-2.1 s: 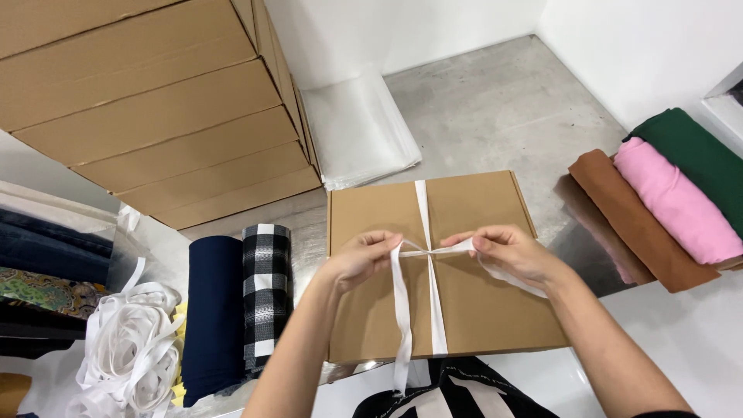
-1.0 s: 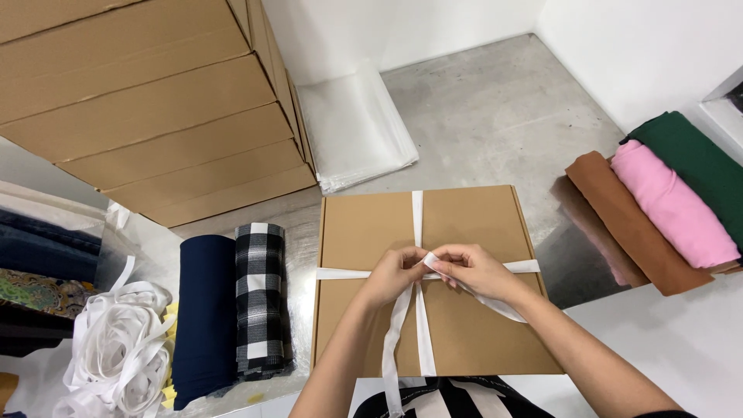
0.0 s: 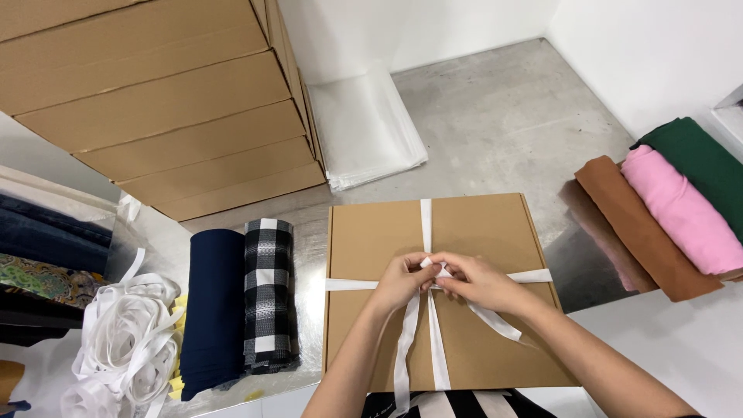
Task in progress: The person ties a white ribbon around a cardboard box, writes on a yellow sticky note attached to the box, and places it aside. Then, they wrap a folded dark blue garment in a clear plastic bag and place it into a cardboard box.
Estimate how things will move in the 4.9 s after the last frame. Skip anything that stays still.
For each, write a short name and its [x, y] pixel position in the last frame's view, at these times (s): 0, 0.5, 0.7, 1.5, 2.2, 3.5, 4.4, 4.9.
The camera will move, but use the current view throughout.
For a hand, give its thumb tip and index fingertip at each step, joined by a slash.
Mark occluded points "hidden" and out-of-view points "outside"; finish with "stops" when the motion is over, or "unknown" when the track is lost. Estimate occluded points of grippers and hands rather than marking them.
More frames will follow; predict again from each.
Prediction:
left hand: [440, 269]/[442, 261] [436, 267]/[429, 251] [438, 268]/[437, 257] [438, 281]/[444, 275] [435, 281]/[445, 278] [471, 295]/[476, 291] [412, 300]/[413, 297] [409, 309]/[412, 304]
right hand: [441, 282]/[427, 270] [445, 284]/[445, 287] [447, 283]/[441, 287] [451, 276]/[449, 286] [451, 276]/[447, 288] [435, 241]/[433, 249] [434, 315]/[425, 311] [425, 319]/[417, 302]

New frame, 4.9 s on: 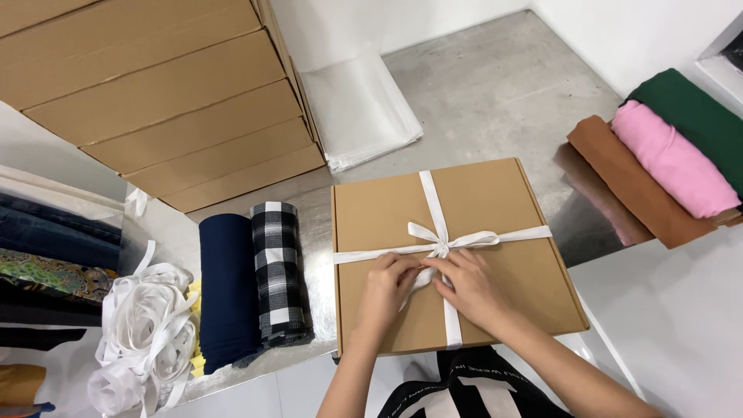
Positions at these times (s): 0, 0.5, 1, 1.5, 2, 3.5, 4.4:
white ribbon: [442, 247] [442, 247] [443, 246] [444, 247] [442, 243] [451, 234] [451, 234]
rolled dark blue garment: [229, 290] [229, 290] [229, 290] [229, 290] [229, 290] [238, 280] [268, 272]
rolled black and white plaid garment: [279, 273] [279, 273] [279, 273] [279, 273] [279, 273] [279, 273] [295, 256]
left hand: [418, 272]/[421, 267] [412, 272]/[417, 267] [415, 261]/[413, 267] [404, 241]/[400, 227] [405, 255]/[404, 239] [243, 315]/[215, 312] [228, 314]/[230, 314]
right hand: [435, 280]/[426, 266] [470, 253]/[467, 259] [488, 238]/[493, 235] [477, 218]/[472, 212] [474, 213]/[471, 208] [324, 272]/[316, 274] [310, 302]/[289, 289]

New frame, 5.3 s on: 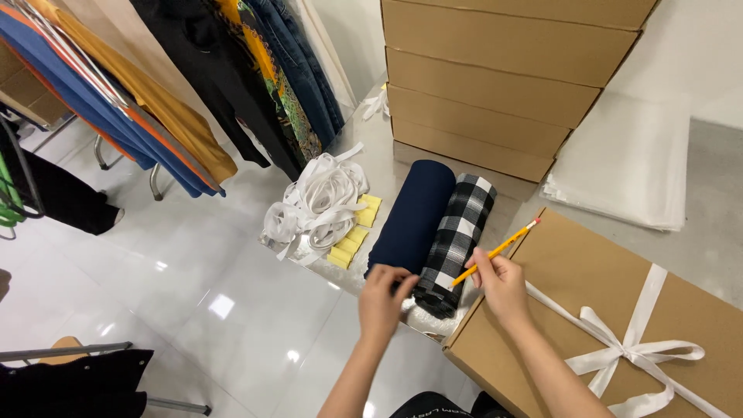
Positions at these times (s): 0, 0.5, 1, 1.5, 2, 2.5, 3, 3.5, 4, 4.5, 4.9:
yellow pencil: [496, 251] [490, 253] [490, 252] [434, 238] [350, 241] [355, 238] [418, 245] [726, 330] outside outside outside
yellow sticky note: [339, 258] [339, 258] [344, 264] [348, 265] [349, 265] [342, 278] [397, 262] [661, 331] [697, 333] [679, 322] [679, 322]
left hand: [418, 279]/[408, 277] [333, 266]/[333, 258] [344, 269]/[341, 265] [343, 276]/[340, 273] [342, 278]/[339, 274] [338, 287]/[333, 286] [403, 279]/[385, 232] [624, 336]/[634, 294] [692, 333]/[701, 335] [694, 326]/[691, 274] [693, 323]/[683, 268]
right hand: [476, 248]/[465, 270] [473, 253]/[465, 274] [474, 251]/[465, 270] [426, 238]/[425, 260] [346, 246]/[346, 257] [351, 239]/[350, 251] [413, 263]/[406, 260] [687, 352]/[693, 351] [735, 350]/[739, 350] outside outside/[732, 293]

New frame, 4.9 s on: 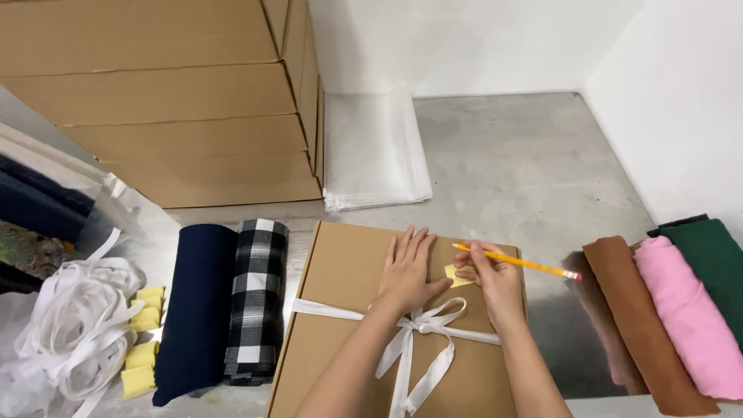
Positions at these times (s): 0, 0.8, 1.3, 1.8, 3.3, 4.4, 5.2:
yellow pencil: [517, 261] [498, 249] [494, 248] [497, 249] [506, 252] stops
left hand: [450, 283]/[433, 238] [443, 269]/[429, 234] [446, 277]/[431, 237] [446, 277]/[431, 236] [452, 278]/[437, 238] [455, 278]/[434, 238] [458, 281]/[435, 240]
right hand: [474, 247]/[465, 244] [465, 243]/[464, 262] [464, 248]/[468, 265] [468, 245]/[469, 264] [476, 243]/[471, 265] [474, 244]/[485, 268] [474, 243]/[478, 267]

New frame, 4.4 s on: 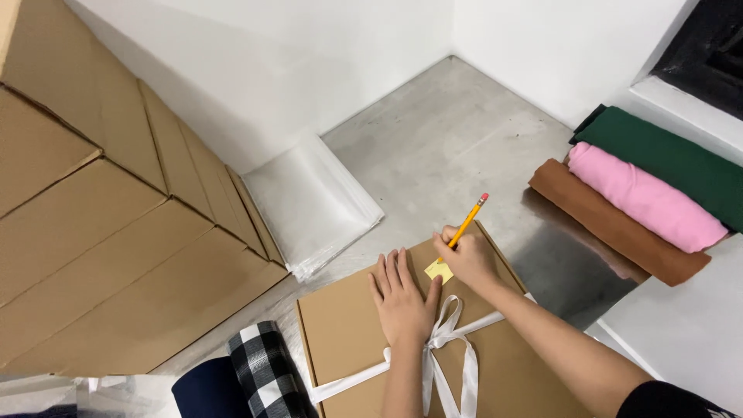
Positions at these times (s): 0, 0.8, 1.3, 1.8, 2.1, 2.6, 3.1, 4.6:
yellow pencil: [463, 228] [465, 229] [466, 226] [468, 224] [470, 224] [460, 234] [459, 230] [487, 220]
right hand: [436, 237]/[457, 253] [436, 236]/[451, 255] [440, 234]/[454, 254] [442, 231]/[457, 253] [443, 230]/[456, 251] [432, 239]/[445, 262] [433, 240]/[444, 261] [431, 236]/[440, 234]

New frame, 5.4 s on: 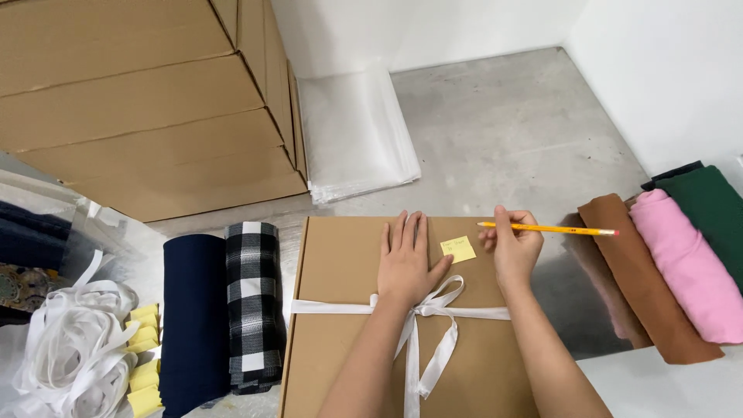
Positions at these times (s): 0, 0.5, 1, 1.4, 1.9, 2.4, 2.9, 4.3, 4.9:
yellow pencil: [548, 229] [535, 238] [512, 227] [506, 224] [508, 224] [512, 224] [515, 222] [497, 257] [490, 253]
left hand: [451, 259]/[424, 218] [452, 259]/[424, 218] [451, 260]/[423, 219] [451, 261]/[422, 220] [450, 261]/[421, 220] [451, 260]/[423, 221] [452, 260]/[423, 219] [426, 253]/[420, 217] [406, 264]/[408, 241]
right hand: [499, 207]/[498, 219] [478, 213]/[489, 219] [467, 221]/[472, 247] [466, 222]/[471, 246] [470, 224]/[473, 246] [474, 222]/[477, 245] [478, 224]/[480, 242] [473, 236]/[475, 230] [470, 237]/[480, 240]

